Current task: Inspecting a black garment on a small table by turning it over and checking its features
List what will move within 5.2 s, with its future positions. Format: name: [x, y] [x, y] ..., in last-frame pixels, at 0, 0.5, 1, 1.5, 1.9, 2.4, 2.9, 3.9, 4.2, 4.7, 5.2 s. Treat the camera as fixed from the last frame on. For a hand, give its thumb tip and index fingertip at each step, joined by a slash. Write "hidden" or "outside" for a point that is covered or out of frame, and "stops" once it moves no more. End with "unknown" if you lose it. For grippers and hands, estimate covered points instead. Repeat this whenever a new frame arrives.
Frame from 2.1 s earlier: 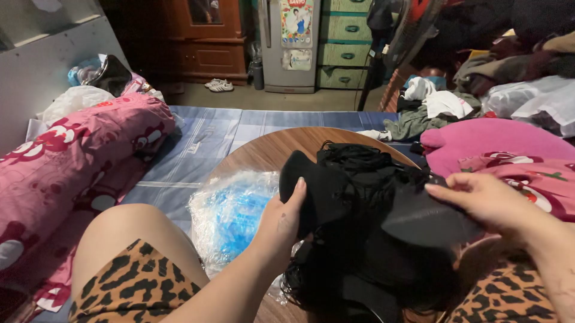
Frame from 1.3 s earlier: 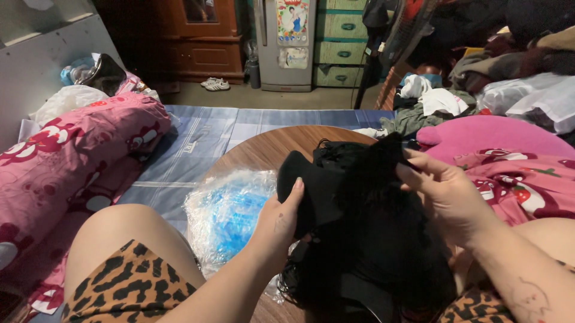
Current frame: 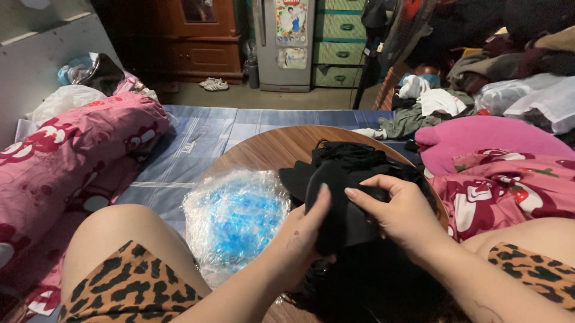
stack of black face masks: [334, 211] [338, 206] [345, 214] [344, 213] [330, 200] [321, 200] [323, 202] [321, 201] [315, 201] [310, 202] [320, 213]
black face mask: hidden hidden hidden hidden [405, 251] [405, 251] [402, 253] [398, 238] [353, 215] [357, 198] [349, 216]
left hand: [327, 185]/[350, 206] [335, 198]/[341, 212] [353, 220]/[353, 237] [350, 212]/[349, 235] [317, 186]/[327, 208] [310, 183]/[321, 207] [312, 184]/[325, 204] [312, 185]/[323, 205] [307, 184]/[319, 200] [311, 180]/[310, 198] [322, 181]/[330, 202]
right hand: [348, 191]/[355, 193] [369, 175]/[373, 170] [354, 191]/[352, 149] [355, 207]/[345, 163] [377, 211]/[369, 196] [404, 242]/[446, 244] [388, 245]/[426, 241] [394, 209]/[378, 202] [377, 210]/[366, 200] [379, 182]/[380, 173] [353, 200]/[356, 189]

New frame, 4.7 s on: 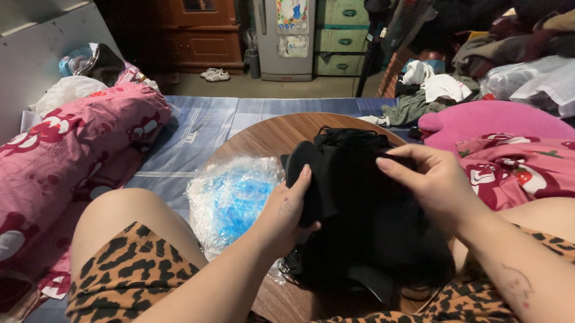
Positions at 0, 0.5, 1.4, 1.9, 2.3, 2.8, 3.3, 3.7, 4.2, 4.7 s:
stack of black face masks: [313, 184] [322, 195] [334, 196] [341, 194] [343, 194] [342, 194] [345, 197] [343, 201] [347, 194] [321, 176]
black face mask: [359, 179] [351, 198] [347, 191] [347, 191] [347, 194] hidden hidden hidden hidden hidden
left hand: [313, 161]/[312, 181] [324, 162]/[333, 184] [301, 161]/[335, 184] [304, 162]/[347, 186] [345, 182]/[349, 194] [341, 181]/[346, 194] [348, 190]/[346, 208] [356, 202]/[353, 218] [348, 191]/[345, 212] [308, 156]/[313, 178]
right hand: [381, 164]/[383, 155] [356, 182]/[358, 172] [360, 166]/[364, 163] [357, 167]/[365, 170] [355, 169]/[362, 172] [356, 171]/[364, 175] [353, 172]/[349, 158] [346, 182]/[333, 162] [354, 183]/[347, 149] [370, 175]/[371, 164]

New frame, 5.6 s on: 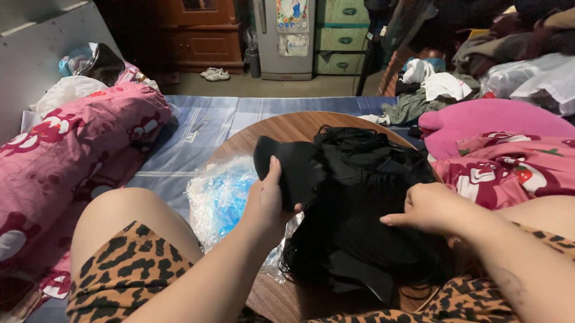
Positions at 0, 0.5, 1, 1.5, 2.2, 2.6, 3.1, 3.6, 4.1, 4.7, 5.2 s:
stack of black face masks: [292, 170] [295, 171] [298, 172] [305, 176] [314, 178] [315, 177] [313, 178] [325, 192] [324, 190] [338, 193] [344, 194]
black face mask: [386, 238] [386, 238] [386, 237] [391, 233] [398, 211] [398, 194] [370, 180] [356, 186] [358, 175] [353, 191] [349, 192]
left hand: [275, 155]/[298, 168] [284, 150]/[292, 171] [287, 151]/[296, 171] [291, 154]/[297, 174] [300, 162]/[315, 175] [300, 164]/[315, 180] [300, 162]/[313, 176] [318, 164]/[343, 185] [316, 164]/[347, 187] [305, 162]/[352, 182] [331, 165]/[356, 187]
right hand: [381, 222]/[414, 222] [380, 226]/[411, 212] [378, 226]/[412, 208] [380, 220]/[412, 203] [397, 185]/[419, 184] [399, 156]/[397, 159] [389, 166]/[391, 156] [366, 176]/[373, 168] [370, 165]/[374, 156] [354, 178]/[363, 173] [353, 180]/[359, 174]

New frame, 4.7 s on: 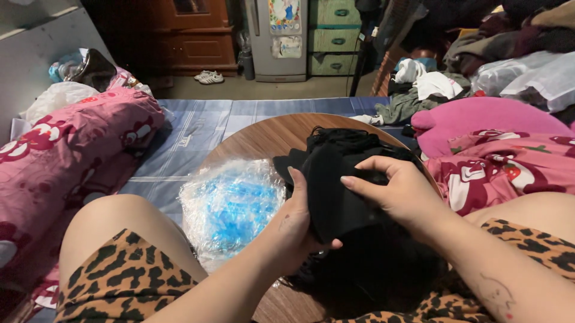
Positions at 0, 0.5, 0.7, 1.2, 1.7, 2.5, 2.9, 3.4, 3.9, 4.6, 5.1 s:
stack of black face masks: [328, 196] [334, 196] [335, 195] [338, 197] [337, 192] [270, 165] [282, 167] [298, 176] [294, 176] [290, 176] [302, 177]
black face mask: hidden hidden hidden hidden hidden [382, 247] [382, 247] [379, 247] [392, 234] [353, 179] [360, 173]
left hand: [294, 165]/[342, 184] [319, 168]/[346, 189] [329, 180]/[336, 199] [345, 196]/[348, 212] [339, 187]/[346, 203] [258, 144]/[275, 163] [267, 155]/[290, 166] [286, 162]/[304, 178] [280, 162]/[302, 174] [280, 163]/[300, 175] [299, 163]/[308, 184]
right hand: [344, 180]/[352, 175] [342, 182]/[349, 176] [340, 184]/[347, 181] [341, 178]/[343, 127] [349, 178]/[348, 129] [377, 183]/[386, 179] [377, 231]/[412, 235] [376, 227]/[402, 228] [387, 206]/[398, 192] [384, 179]/[372, 159] [381, 156]/[376, 151]

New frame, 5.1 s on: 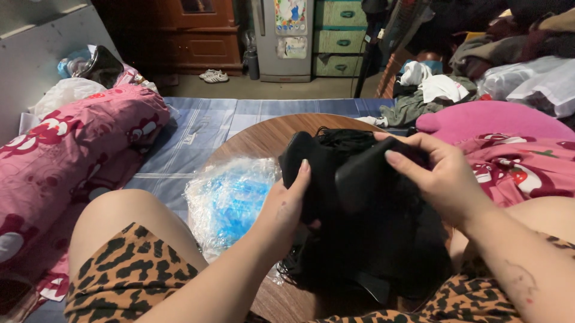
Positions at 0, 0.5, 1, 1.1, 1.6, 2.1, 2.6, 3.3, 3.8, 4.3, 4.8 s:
stack of black face masks: [310, 175] [314, 193] [326, 188] [328, 188] [340, 191] [342, 192] [342, 203] [345, 191] [335, 183] [354, 197] [360, 202]
black face mask: [368, 172] [352, 188] [339, 187] [340, 186] [344, 189] hidden hidden hidden hidden hidden hidden
left hand: [308, 161]/[316, 183] [317, 159]/[338, 183] [285, 165]/[334, 172] [285, 165]/[338, 177] [333, 179]/[343, 188] [349, 190]/[351, 206] [356, 208]/[346, 222] [347, 185]/[345, 213] [324, 167]/[327, 193] [351, 188]/[345, 226] [339, 193]/[340, 165]
right hand: [389, 156]/[384, 151] [363, 168]/[370, 156] [349, 173]/[358, 172] [349, 173]/[358, 172] [346, 179]/[354, 178] [349, 178]/[346, 139] [342, 189]/[325, 167] [351, 182]/[355, 134] [381, 180]/[365, 153] [355, 189]/[346, 196] [351, 193]/[345, 195]

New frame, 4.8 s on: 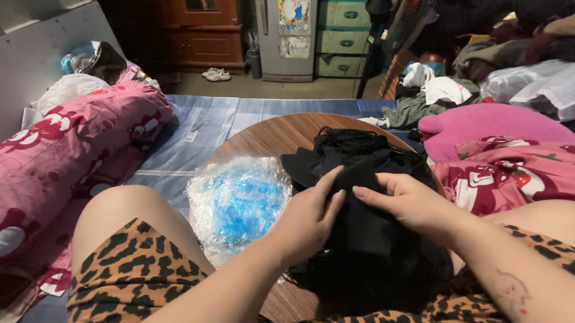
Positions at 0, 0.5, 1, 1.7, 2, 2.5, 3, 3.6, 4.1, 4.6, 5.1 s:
stack of black face masks: [361, 202] [364, 206] [368, 208] [366, 201] [367, 197] [371, 195] [379, 194] [387, 192] [380, 198] [380, 213] [379, 210]
clear plastic bag: hidden [247, 204] [249, 209] [263, 154] [295, 161] [316, 181] [331, 214] [346, 223] [338, 212] [332, 217] [328, 203]
left hand: [341, 191]/[342, 164] [242, 198]/[230, 202] [242, 212]/[224, 211] [240, 134]/[248, 143] [293, 149]/[299, 159] [320, 177]/[320, 178] [319, 195]/[326, 172] [326, 186]/[332, 183] [312, 171]/[317, 185] [301, 170]/[310, 184] [285, 155]/[298, 174]
right hand: [352, 193]/[346, 194] [357, 185]/[352, 188] [358, 188]/[353, 191] [362, 177]/[356, 182] [372, 166]/[356, 165] [375, 169]/[356, 179] [373, 172]/[365, 177] [381, 170]/[377, 180] [375, 180]/[364, 186] [361, 199]/[360, 202] [364, 194]/[362, 197]

